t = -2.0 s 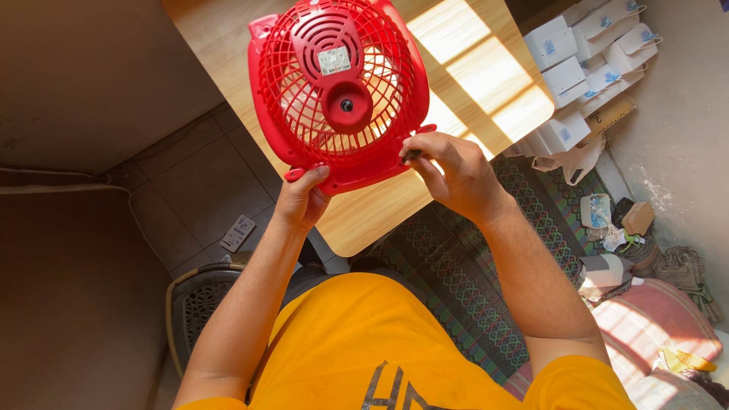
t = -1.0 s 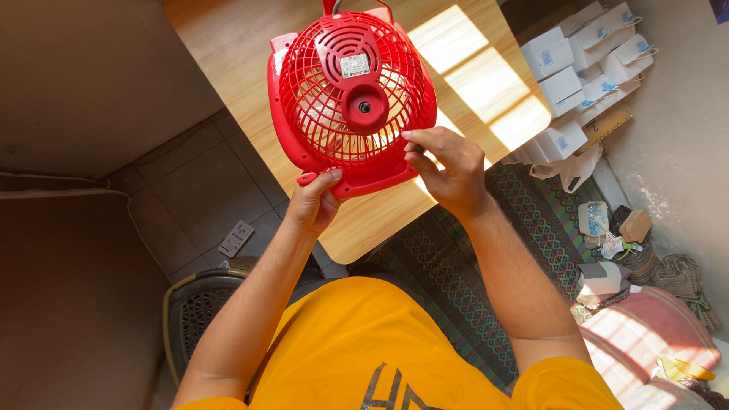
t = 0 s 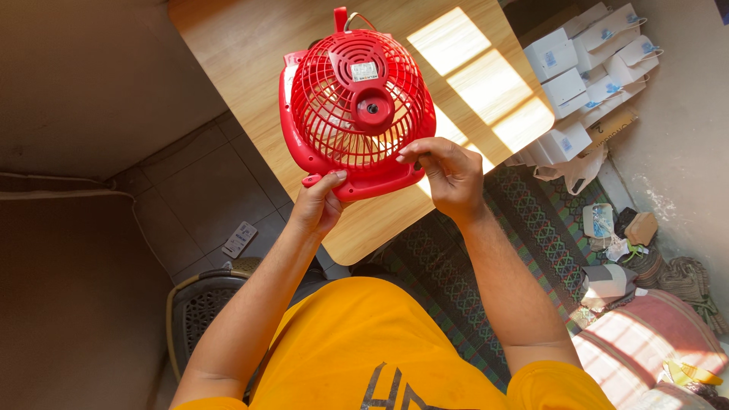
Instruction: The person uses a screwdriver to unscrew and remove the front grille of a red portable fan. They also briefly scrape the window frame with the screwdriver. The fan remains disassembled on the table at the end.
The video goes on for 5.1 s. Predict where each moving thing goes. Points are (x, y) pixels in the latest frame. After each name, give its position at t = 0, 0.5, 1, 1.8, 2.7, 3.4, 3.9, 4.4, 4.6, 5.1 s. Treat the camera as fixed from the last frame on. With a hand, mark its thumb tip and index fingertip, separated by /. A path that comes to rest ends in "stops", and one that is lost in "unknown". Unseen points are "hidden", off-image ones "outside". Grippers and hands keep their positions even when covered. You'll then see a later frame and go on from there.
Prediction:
red portable fan: (357, 110) (345, 112) (346, 113) (347, 114) (344, 104) (343, 103) (346, 101) (341, 103) (347, 104) (361, 110)
small dark-handled screwdriver: (415, 159) (418, 158) (421, 154) (414, 158) (419, 169) (426, 171) (431, 173) (446, 171) (442, 175) (381, 198)
left hand: (340, 174)/(340, 157) (336, 173)/(337, 158) (336, 173)/(335, 157) (339, 174)/(338, 158) (337, 177)/(335, 157) (335, 181)/(334, 157) (333, 182)/(334, 157) (331, 184)/(332, 156) (338, 185)/(338, 159) (351, 187)/(350, 163)
right hand: (413, 156)/(410, 145) (415, 154)/(413, 141) (414, 154)/(411, 144) (404, 159)/(407, 146) (414, 167)/(410, 160) (418, 173)/(416, 168) (429, 170)/(436, 163) (453, 177)/(469, 159) (440, 181)/(460, 164) (376, 201)/(391, 188)

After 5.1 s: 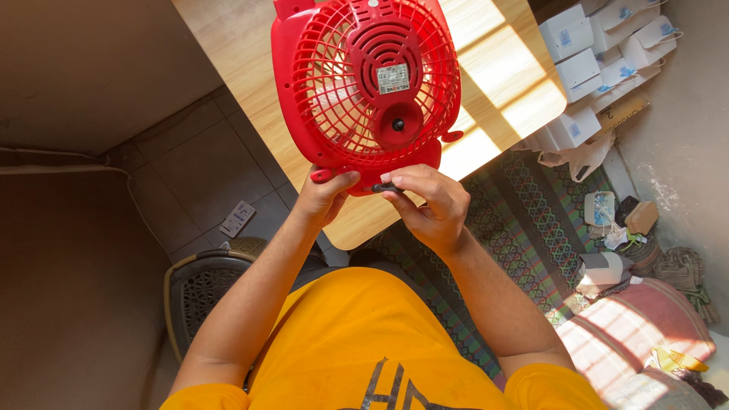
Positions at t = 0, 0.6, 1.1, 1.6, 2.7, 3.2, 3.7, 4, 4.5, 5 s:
red portable fan: (366, 91) (365, 91) (366, 96) (368, 95) (351, 105) (352, 106) (349, 103) (348, 107) (352, 112) (360, 108)
small dark-handled screwdriver: (385, 188) (371, 190) (373, 185) (374, 182) (380, 174) (379, 169) (382, 155) (380, 154) (379, 163) (378, 153)
left hand: (353, 174)/(353, 147) (356, 176)/(357, 153) (358, 175)/(359, 154) (360, 172)/(362, 152) (359, 164)/(352, 148) stops
right hand: (380, 191)/(396, 179) (370, 194)/(374, 183) (380, 181)/(370, 172) (375, 180)/(373, 167) (386, 174)/(385, 166) (378, 163)/(378, 149) (379, 149)/(383, 134) (373, 156)/(374, 140) stops

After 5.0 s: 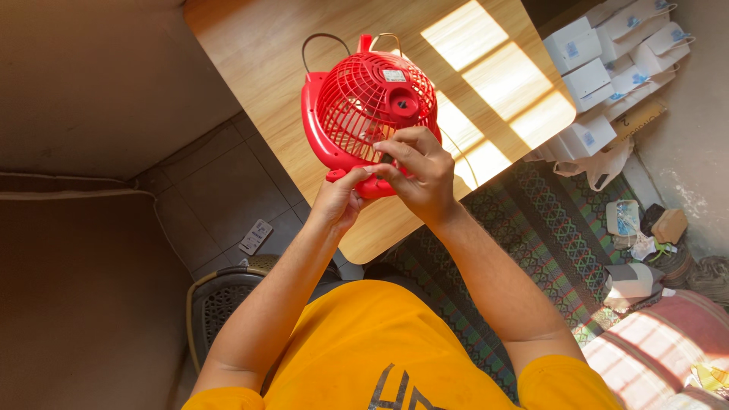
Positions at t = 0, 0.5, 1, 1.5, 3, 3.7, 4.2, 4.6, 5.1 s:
red portable fan: (369, 118) (367, 104) (372, 96) (366, 95) (382, 108) (377, 102) (377, 101) (379, 89) (366, 84)
small dark-handled screwdriver: (386, 161) (384, 184) hidden hidden hidden hidden (391, 192) (435, 183) (489, 171)
right hand: (379, 162)/(382, 145) (383, 189)/(377, 174) (397, 187)/(385, 182) (383, 200)/(382, 186) (391, 201)/(383, 197) (382, 193)/(377, 183) (401, 190)/(386, 182) (388, 207)/(379, 201) (486, 171)/(483, 163)

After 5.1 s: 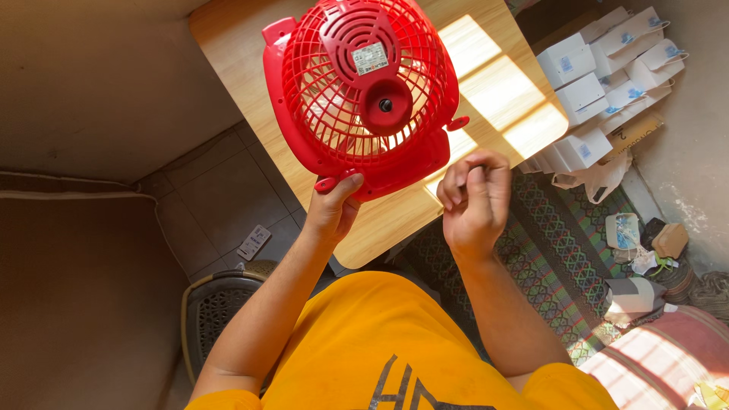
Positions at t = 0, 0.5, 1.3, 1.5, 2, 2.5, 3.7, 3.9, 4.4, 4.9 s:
red portable fan: (360, 93) (359, 106) (371, 166) (375, 187) (372, 183) (371, 177) (369, 192) stops
small dark-handled screwdriver: (476, 171) (440, 182) (446, 140) (424, 140) (400, 123) (410, 144) (366, 161) stops
left hand: (358, 177)/(355, 152) (364, 190)/(362, 167) (298, 140)/(289, 112) (356, 158)/(351, 135) (350, 176)/(344, 169) (341, 168)/(340, 168) (351, 179)/(342, 166) (352, 183)/(340, 157) stops
right hand: (473, 171)/(470, 163) (419, 170)/(418, 165) (427, 153)/(426, 144) (414, 157)/(402, 145) (387, 141)/(384, 127) (411, 134)/(406, 140) (369, 158)/(373, 156) (370, 158)/(372, 158) (364, 169)/(360, 156) (360, 161)/(362, 149)

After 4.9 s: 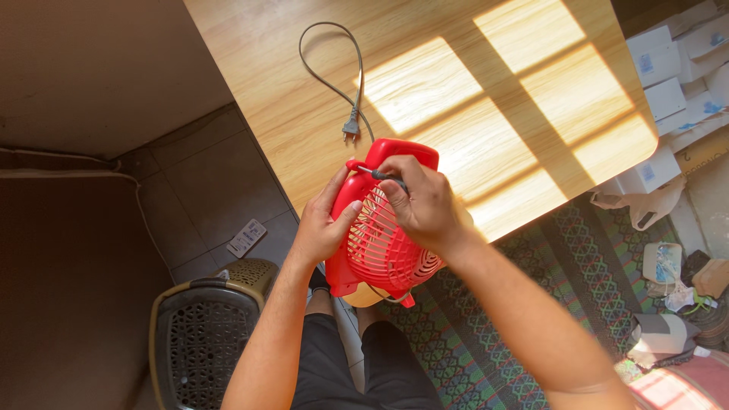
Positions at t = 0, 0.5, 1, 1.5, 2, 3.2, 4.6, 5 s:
small dark-handled screwdriver: (383, 177) (383, 178) (372, 172) (380, 164) (368, 168) (373, 162) (370, 164) (380, 158)
right hand: (377, 183)/(382, 164) (377, 180)/(385, 171) (384, 190)/(375, 172) (377, 162)/(386, 154) (369, 178)/(374, 168) (367, 166)/(372, 157) (390, 183)/(387, 175) (392, 153)/(394, 146)

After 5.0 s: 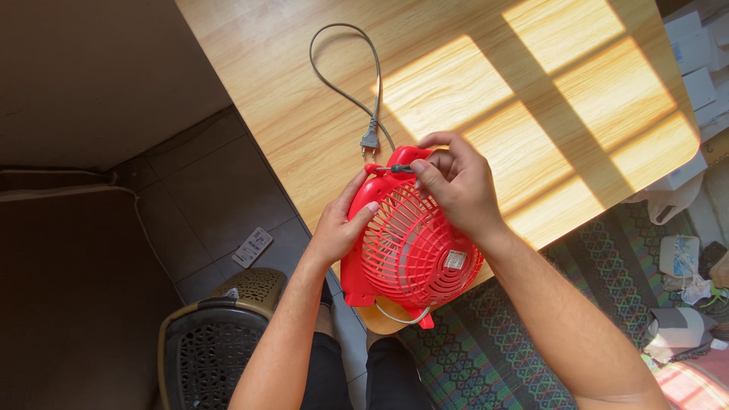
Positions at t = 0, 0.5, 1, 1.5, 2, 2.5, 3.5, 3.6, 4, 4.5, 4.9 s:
left hand: (376, 205)/(366, 168) (377, 206)/(367, 167) (375, 205)/(364, 167) (375, 204)/(364, 170) (375, 204)/(364, 168) (375, 201)/(365, 167) (375, 200)/(365, 166) (374, 201)/(365, 166) (376, 200)/(367, 166) (377, 199)/(369, 165) (369, 187)/(365, 155)
right hand: (413, 163)/(415, 155) (410, 186)/(408, 171) (394, 173)/(399, 153) (396, 181)/(392, 165) (386, 166)/(394, 147) (400, 176)/(388, 160) (400, 166)/(392, 147) (396, 166)/(391, 146) (401, 167)/(394, 150) (401, 167)/(395, 155) (412, 161)/(402, 152)

